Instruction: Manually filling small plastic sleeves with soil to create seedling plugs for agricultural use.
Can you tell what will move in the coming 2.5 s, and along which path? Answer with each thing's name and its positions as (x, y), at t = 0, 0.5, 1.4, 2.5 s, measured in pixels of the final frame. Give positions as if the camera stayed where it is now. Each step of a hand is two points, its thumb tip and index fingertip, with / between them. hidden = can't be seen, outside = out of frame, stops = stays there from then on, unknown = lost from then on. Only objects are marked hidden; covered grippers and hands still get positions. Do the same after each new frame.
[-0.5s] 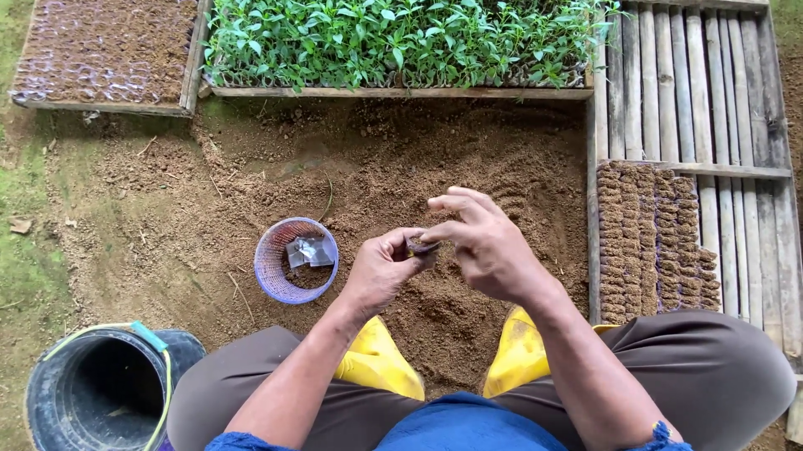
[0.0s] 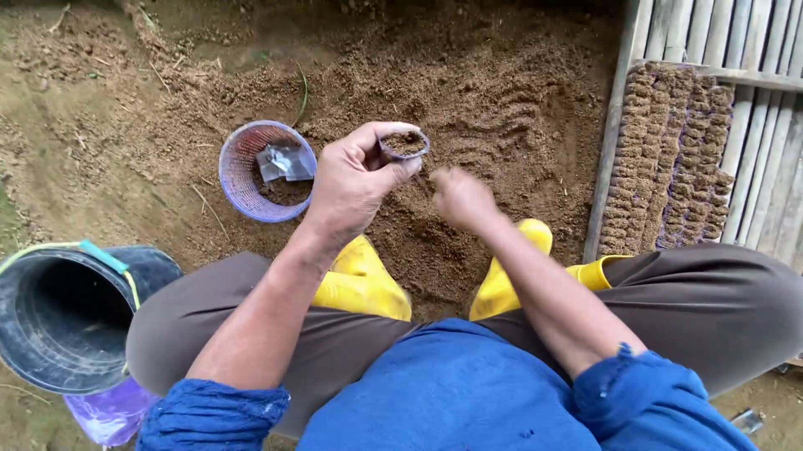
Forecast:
small clear plastic sleeve with soil: (403, 145) (401, 143) (440, 180) (440, 189)
handful of brown soil: hidden hidden (492, 145) (468, 166)
left hand: (424, 163)/(415, 124) (420, 160)/(413, 121) (449, 203)/(448, 168) (454, 207)/(453, 185)
right hand: (439, 193)/(432, 175) (440, 233)/(439, 226) (499, 74)/(490, 137) (467, 97)/(464, 162)

